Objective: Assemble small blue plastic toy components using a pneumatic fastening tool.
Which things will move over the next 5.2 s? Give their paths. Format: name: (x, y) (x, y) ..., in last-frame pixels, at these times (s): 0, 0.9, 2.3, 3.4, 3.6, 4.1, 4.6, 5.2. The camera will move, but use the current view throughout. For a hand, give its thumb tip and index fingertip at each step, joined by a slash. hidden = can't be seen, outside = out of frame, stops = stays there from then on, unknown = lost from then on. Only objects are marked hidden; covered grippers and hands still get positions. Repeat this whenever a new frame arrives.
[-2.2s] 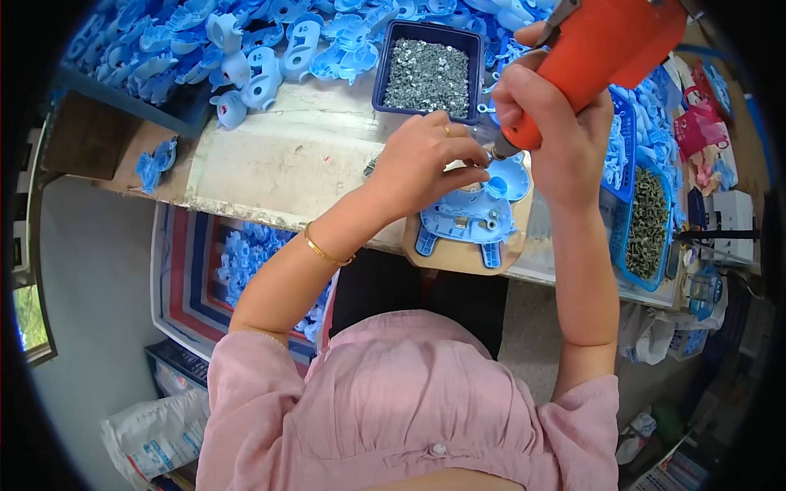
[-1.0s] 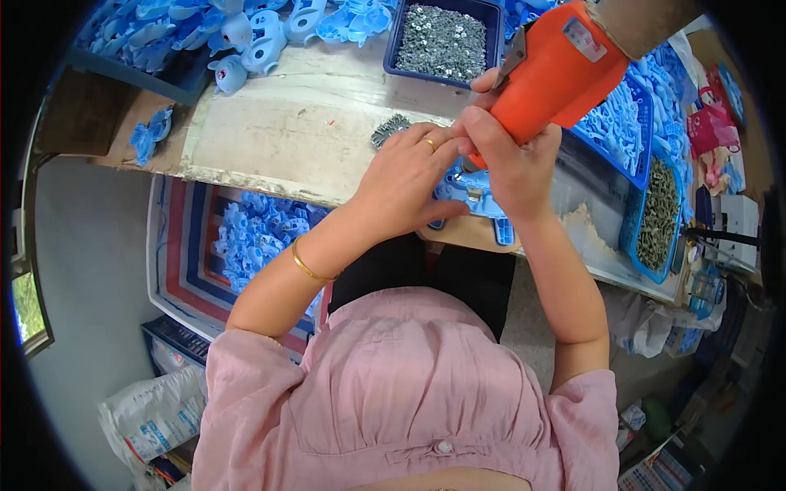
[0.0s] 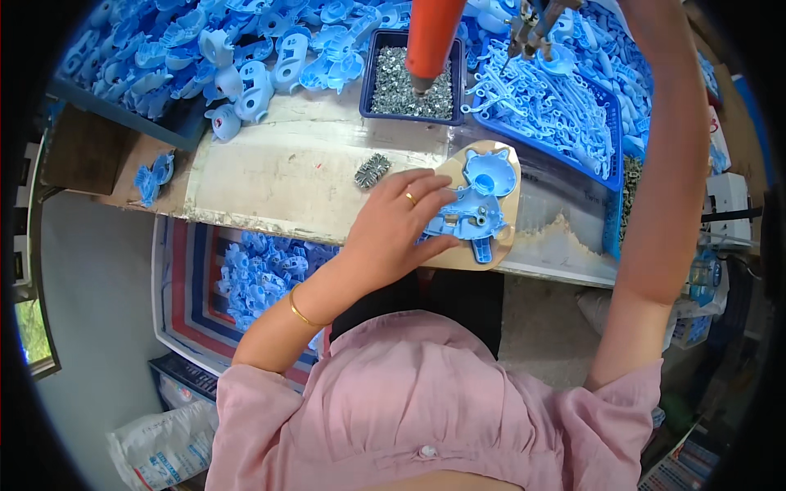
black pneumatic screwdriver: hidden (626, 130) outside stops
tan molded jig: (467, 218) (467, 218) (491, 197) (463, 208) stops
blue toy body shell: hidden hidden (540, 39) (540, 39) (540, 39) (538, 30) (535, 21) (500, 150)
left hand: (448, 241)/(451, 197) (462, 244)/(462, 226) (483, 252)/(508, 213) (417, 249)/(427, 230) (413, 250)/(419, 234) (421, 250)/(424, 239) (422, 244)/(424, 238) (415, 253)/(424, 241)

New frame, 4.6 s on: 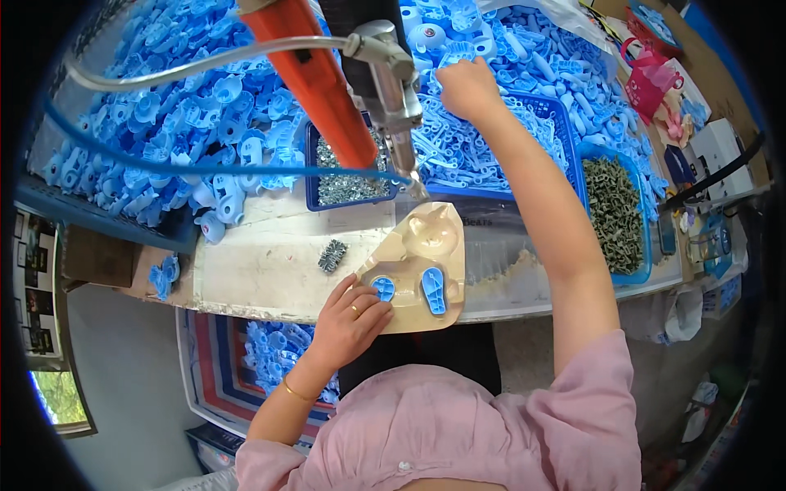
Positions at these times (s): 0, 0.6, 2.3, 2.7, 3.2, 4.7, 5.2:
blue toy body shell: (459, 55) (437, 211) (423, 270) stops
thin blue plastic link rod: hidden hidden hidden (487, 196) (426, 271) (432, 287) (437, 292)
left hand: (387, 313)/(387, 308) (382, 322)/(385, 312) (404, 322)/(412, 313) (427, 300)/(430, 278) (431, 265)/(438, 267) (438, 289)/(424, 284) (437, 296)/(430, 286)
right hand: (451, 89)/(446, 86) (487, 222)/(472, 216) (463, 159)/(464, 152) (504, 204)/(502, 203) (600, 203)/(599, 190) (450, 276)/(445, 275) (451, 284)/(448, 286)

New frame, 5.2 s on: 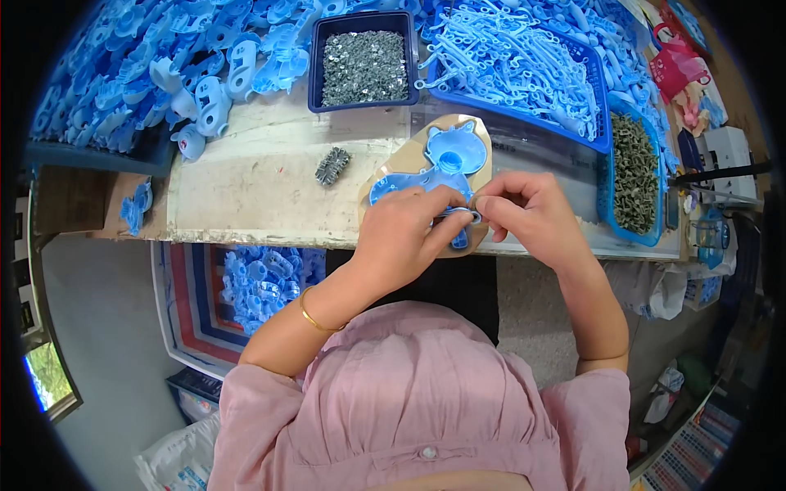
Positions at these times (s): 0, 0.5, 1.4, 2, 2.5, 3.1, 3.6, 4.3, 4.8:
orange electric screwdriver: hidden hidden hidden outside outside outside (493, 60) (468, 73) (470, 30)
thin blue plastic link rod: (459, 212) (432, 196) stops
small metal spring: (476, 211) (465, 195) (451, 198) hidden hidden hidden hidden hidden hidden
left hand: (460, 218)/(451, 205) (417, 209)/(409, 166) (405, 202)/(396, 198) (379, 108)/(371, 105) (375, 87)/(369, 81) (425, 159)/(417, 146) (415, 218)/(401, 150) (412, 224)/(396, 163) (404, 224)/(378, 163)
right hand: (478, 205)/(473, 207) (464, 193)/(463, 179) (458, 192)/(455, 181) outside outside (384, 48)/outside (375, 117)/(375, 74) (365, 136)/(372, 121) (383, 132)/(369, 77)

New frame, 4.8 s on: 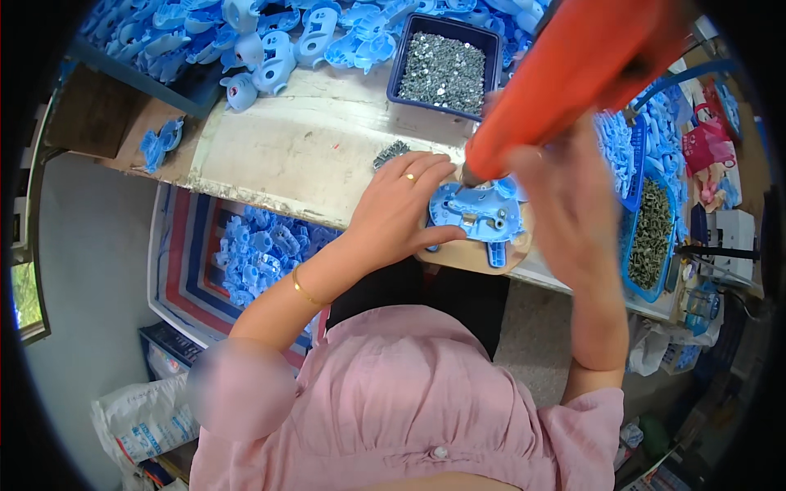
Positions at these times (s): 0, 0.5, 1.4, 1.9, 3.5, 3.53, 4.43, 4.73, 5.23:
orange electric screwdriver: (567, 76) (590, 1) stops
black pneumatic screwdriver: hidden (663, 107) (685, 145) (617, 31) stops
blue toy body shell: (476, 210) (476, 210) (476, 210) (314, 270) hidden hidden hidden hidden hidden
blue toy body shell: hidden hidden hidden hidden hidden hidden hidden (467, 1) outside
blue toy leg: (496, 253) (496, 253) (496, 253) (316, 319) hidden hidden hidden hidden hidden
blue toy leg: hidden hidden hidden hidden (661, 138) (661, 139) (443, 223) stops
left hand: (456, 232)/(453, 167) (479, 254)/(488, 225) (488, 250)/(493, 234) (297, 334)/(298, 296) (478, 272)/(502, 256) (480, 273)/(503, 254) (437, 122)/(443, 111) (481, 19)/(481, 11) outside

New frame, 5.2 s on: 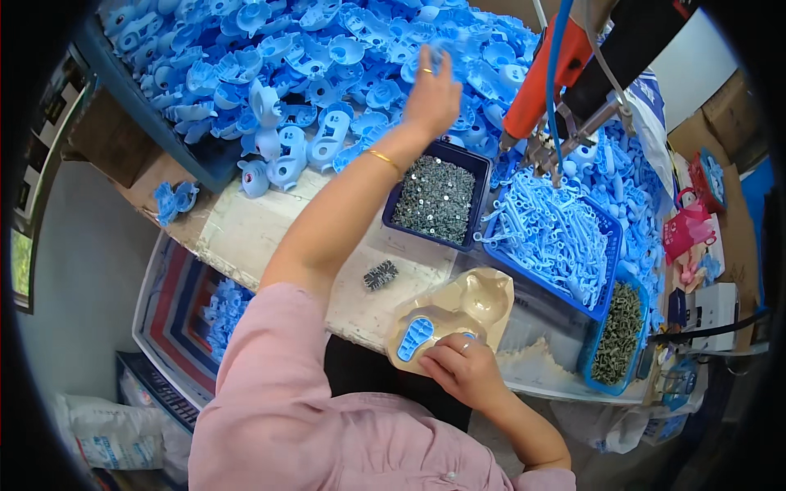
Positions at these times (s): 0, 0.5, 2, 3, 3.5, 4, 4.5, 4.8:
blue toy body shell: (437, 59) (445, 240) (458, 322) stops
thin blue plastic link rod: hidden hidden hidden (524, 315) (484, 340) (480, 335) (484, 351) (475, 350)
left hand: (459, 88)/(447, 56) (410, 258)/(408, 216) (422, 350)/(440, 317) (483, 336)/(493, 312) (477, 319)/(477, 313) (468, 333)/(474, 334) (484, 352)/(478, 338) (477, 351)/(470, 340)
right hand: (426, 362)/(431, 357) (435, 318)/(445, 292) (533, 241)/(537, 238) (548, 312)/(544, 314) (627, 325)/(631, 315) (628, 320)/(633, 317) (508, 338)/(503, 344) (497, 339)/(494, 346)

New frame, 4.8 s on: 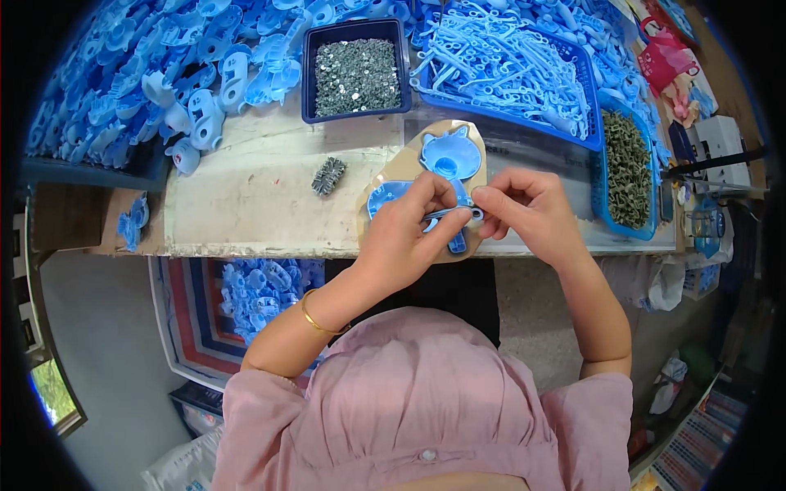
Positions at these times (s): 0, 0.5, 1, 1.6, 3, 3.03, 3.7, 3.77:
orange electric screwdriver: outside outside outside hidden outside outside (476, 21) (478, 26)
thin blue plastic link rod: (452, 212) (452, 217) (424, 200) (425, 205) (393, 215) stops
small metal spring: (474, 206) (469, 214) (454, 195) (447, 205) hidden hidden hidden hidden
left hand: (461, 216)/(447, 205) (459, 227)/(453, 217) (403, 220)/(396, 177) (402, 213)/(397, 200) (383, 104)/(378, 98) (391, 114)/(385, 108) (420, 186)/(414, 173) (419, 193)/(412, 177)
right hand: (477, 192)/(478, 204) (469, 213)/(470, 211) (454, 201)/(452, 187) (452, 208)/(450, 197) (382, 15)/outside (387, 20)/outside (379, 91)/(373, 48) (379, 98)/(373, 57)

